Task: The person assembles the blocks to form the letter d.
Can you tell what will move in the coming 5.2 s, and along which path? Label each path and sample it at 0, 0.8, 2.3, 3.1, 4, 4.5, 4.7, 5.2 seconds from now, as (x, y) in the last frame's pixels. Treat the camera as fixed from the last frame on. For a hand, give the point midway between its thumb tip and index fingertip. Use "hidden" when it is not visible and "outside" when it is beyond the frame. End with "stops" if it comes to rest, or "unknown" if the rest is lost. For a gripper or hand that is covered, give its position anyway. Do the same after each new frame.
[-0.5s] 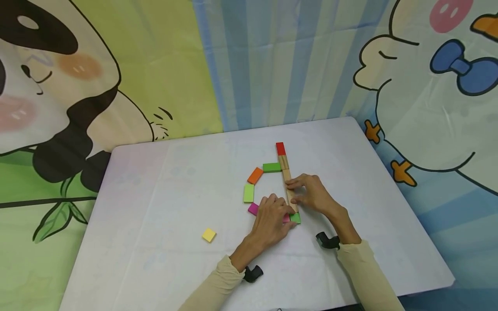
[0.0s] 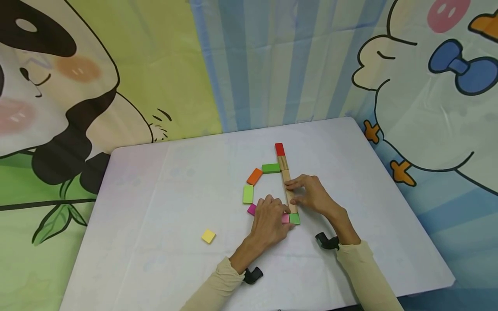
pink rectangular block: (285, 219) hidden (280, 220) (272, 218) stops
left hand: (290, 219) (294, 223) (289, 223) (270, 200) (249, 179) stops

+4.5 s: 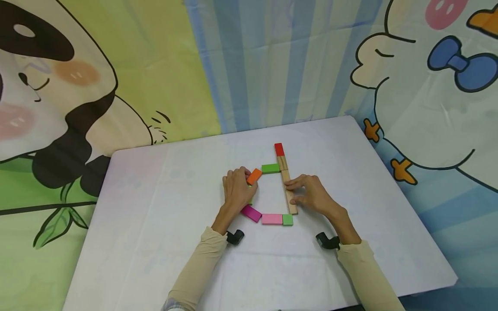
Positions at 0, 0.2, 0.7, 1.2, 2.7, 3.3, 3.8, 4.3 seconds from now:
left hand: (250, 179) (250, 178) (249, 177) (246, 188) (242, 189) (242, 208) (247, 218) (245, 217)

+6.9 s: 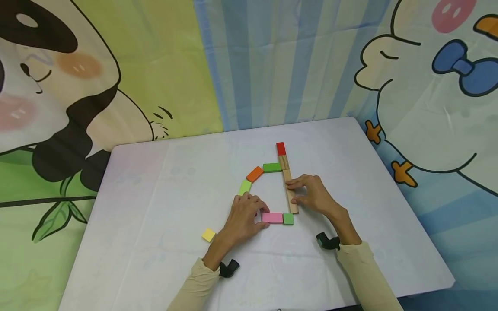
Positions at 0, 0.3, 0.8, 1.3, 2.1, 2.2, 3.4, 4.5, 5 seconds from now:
left hand: (267, 219) (265, 219) (263, 219) (262, 219) (271, 216) (275, 217) stops

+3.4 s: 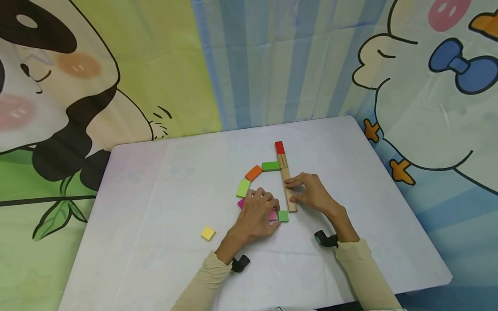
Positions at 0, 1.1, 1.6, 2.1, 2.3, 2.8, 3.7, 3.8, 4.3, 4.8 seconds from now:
left hand: (277, 216) (277, 216) (275, 216) (276, 216) (276, 216) (276, 217) (274, 216) (269, 213) (223, 218) (206, 234)

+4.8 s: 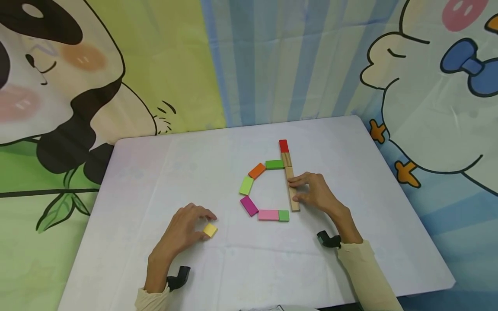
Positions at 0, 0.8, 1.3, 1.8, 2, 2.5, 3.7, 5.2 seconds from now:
small yellow square block: (210, 230) (245, 216) (293, 217) stops
left hand: (209, 231) (243, 220) (290, 219) stops

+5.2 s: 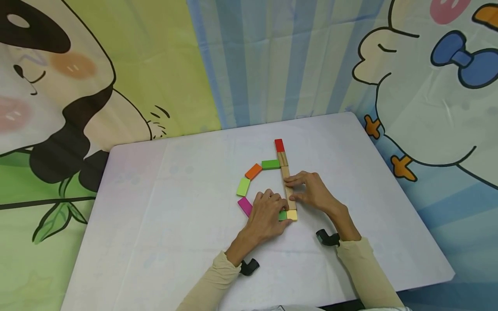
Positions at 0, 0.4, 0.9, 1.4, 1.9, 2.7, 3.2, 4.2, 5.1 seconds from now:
left hand: (287, 216) (288, 216) (285, 216) (280, 217) (280, 216) (266, 215) (261, 216) (260, 215) (240, 209)

